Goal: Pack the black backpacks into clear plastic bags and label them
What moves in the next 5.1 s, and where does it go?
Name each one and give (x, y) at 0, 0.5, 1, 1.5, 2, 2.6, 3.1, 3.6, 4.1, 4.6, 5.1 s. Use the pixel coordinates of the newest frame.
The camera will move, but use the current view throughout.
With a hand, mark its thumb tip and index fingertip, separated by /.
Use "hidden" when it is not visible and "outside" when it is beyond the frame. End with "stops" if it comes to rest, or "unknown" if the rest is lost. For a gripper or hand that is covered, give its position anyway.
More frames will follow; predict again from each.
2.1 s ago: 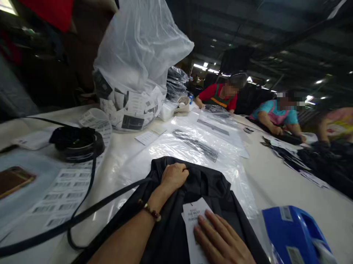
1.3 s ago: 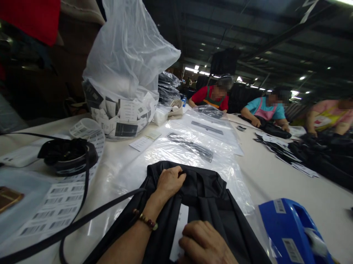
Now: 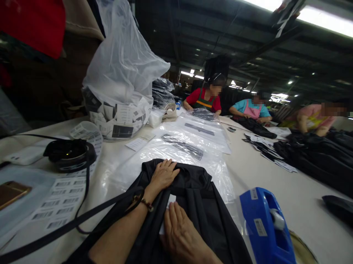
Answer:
black backpack: (174, 216) (172, 215) (170, 215) (169, 216) (170, 218) (175, 218) (173, 221) (177, 213) (176, 205) (184, 193) (183, 190)
bunch of black and white hang tags: (168, 213) (179, 212) (177, 209) (187, 207) (185, 207) (171, 219) (172, 208) stops
clear plastic bag: (176, 154) (176, 154) (176, 154) (176, 154) (176, 154) (176, 154) (176, 154) (176, 154) (176, 154) (174, 161) (174, 161)
left hand: (178, 171)/(176, 164) (177, 170)/(176, 165) (177, 170)/(176, 166) (177, 170)/(176, 165) (177, 170)/(176, 166) (177, 171)/(176, 166) (176, 172)/(175, 163) (181, 170)/(175, 166) (180, 166)/(175, 168) (174, 173)/(177, 180) (175, 172)/(177, 179)
right hand: (161, 233)/(165, 212) (194, 230)/(182, 221) (190, 214)/(179, 210) (191, 207)/(195, 199) (188, 201)/(188, 196) (176, 216)/(174, 220) (232, 247)/(229, 241) (301, 250)/(296, 244) (214, 165)/(212, 165) (191, 175)/(186, 166) (191, 164)/(187, 158)

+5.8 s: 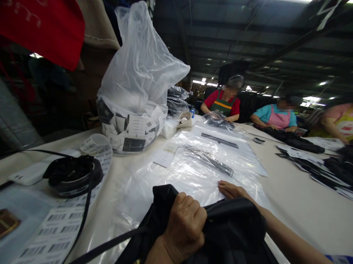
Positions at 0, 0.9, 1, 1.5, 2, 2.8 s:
black backpack: (210, 241) (203, 245) (203, 242) (199, 252) stops
clear plastic bag: (193, 180) (200, 177) (201, 175) (202, 170) (202, 166) (199, 173)
left hand: (198, 215)/(202, 225) (210, 211)/(200, 207) (209, 203)/(202, 195) (181, 173)/(181, 171) (178, 174)/(176, 182) (154, 180)/(153, 182)
right hand: (220, 190)/(216, 188) (239, 167)/(237, 171) (242, 165)/(238, 170) (241, 181)/(238, 171) (244, 188)/(247, 173) (263, 224)/(259, 225)

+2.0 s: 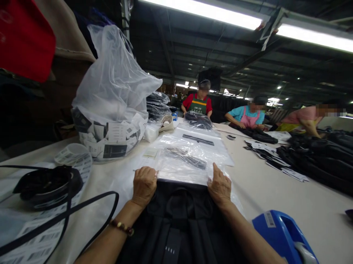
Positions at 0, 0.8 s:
clear plastic bag: (182, 164) (180, 171)
left hand: (157, 172)/(156, 179) (136, 180)/(135, 183)
right hand: (212, 176)/(214, 164) (226, 202)/(224, 204)

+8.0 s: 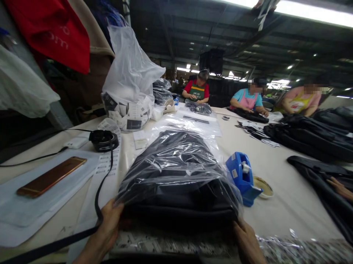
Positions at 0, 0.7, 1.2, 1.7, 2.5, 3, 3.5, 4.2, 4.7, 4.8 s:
black backpack: (179, 180) (185, 156) (181, 170) (179, 168) (177, 167) stops
clear plastic bag: (179, 167) (185, 147) (183, 159) (182, 160) (180, 160) stops
left hand: (124, 203)/(124, 197) (123, 157)/(122, 157) (140, 183)/(137, 187) (180, 199)/(184, 181) (179, 202)/(184, 191) (178, 201)/(185, 191) (149, 183)/(161, 169) (158, 191)/(165, 176) (161, 206)/(168, 181) (162, 206)/(169, 182)
right hand: (228, 217)/(226, 218) (246, 183)/(246, 180) (235, 186)/(237, 190) unknown

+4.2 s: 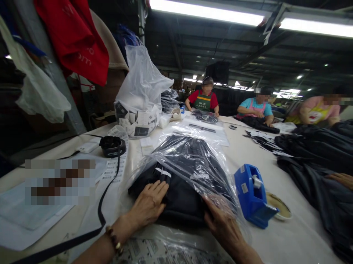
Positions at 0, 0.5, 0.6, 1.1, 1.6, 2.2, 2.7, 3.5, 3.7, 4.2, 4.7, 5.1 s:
clear plastic bag: (185, 170) (186, 172) (184, 169) (185, 171) (185, 172) (183, 177) (183, 178) (184, 180) stops
left hand: (162, 201)/(170, 185) (164, 218)/(173, 191) (166, 218)/(174, 192) (167, 208)/(176, 195) (175, 214)/(190, 204) (177, 214)/(189, 204) (127, 196)/(125, 188) (167, 215)/(176, 205) (168, 214)/(174, 210) (169, 219)/(179, 219) (172, 222)/(179, 221) (181, 234)/(177, 225)
right hand: (211, 209)/(203, 195) (206, 225)/(201, 200) (208, 225)/(201, 201) (212, 218)/(200, 198) (229, 227)/(232, 208) (208, 217)/(202, 202) (193, 213)/(187, 201) (189, 219)/(183, 207) (198, 223)/(190, 209) (228, 236)/(215, 227) (214, 248)/(202, 236) (212, 242)/(201, 236)

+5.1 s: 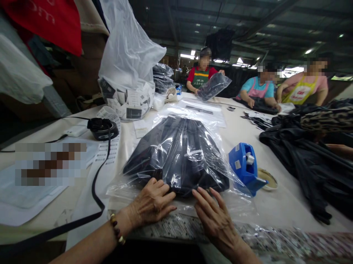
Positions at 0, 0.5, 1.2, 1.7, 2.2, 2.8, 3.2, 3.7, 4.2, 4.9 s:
left hand: (175, 206)/(171, 199) (183, 202)/(189, 197) (182, 201)/(190, 198) (184, 199)/(183, 203) (183, 195)/(183, 202) (192, 206)/(193, 194) (195, 192)/(201, 189) (196, 200)/(202, 198) (195, 200)/(200, 198) (197, 201)/(199, 201)
right hand: (203, 212)/(193, 207) (207, 213)/(201, 207) (248, 205)/(246, 205) (223, 216)/(214, 203) (225, 204)/(218, 204) (233, 198)/(237, 190) (242, 204)/(240, 192) (251, 205)/(243, 203) (225, 220)/(214, 206) (234, 204)/(225, 197)

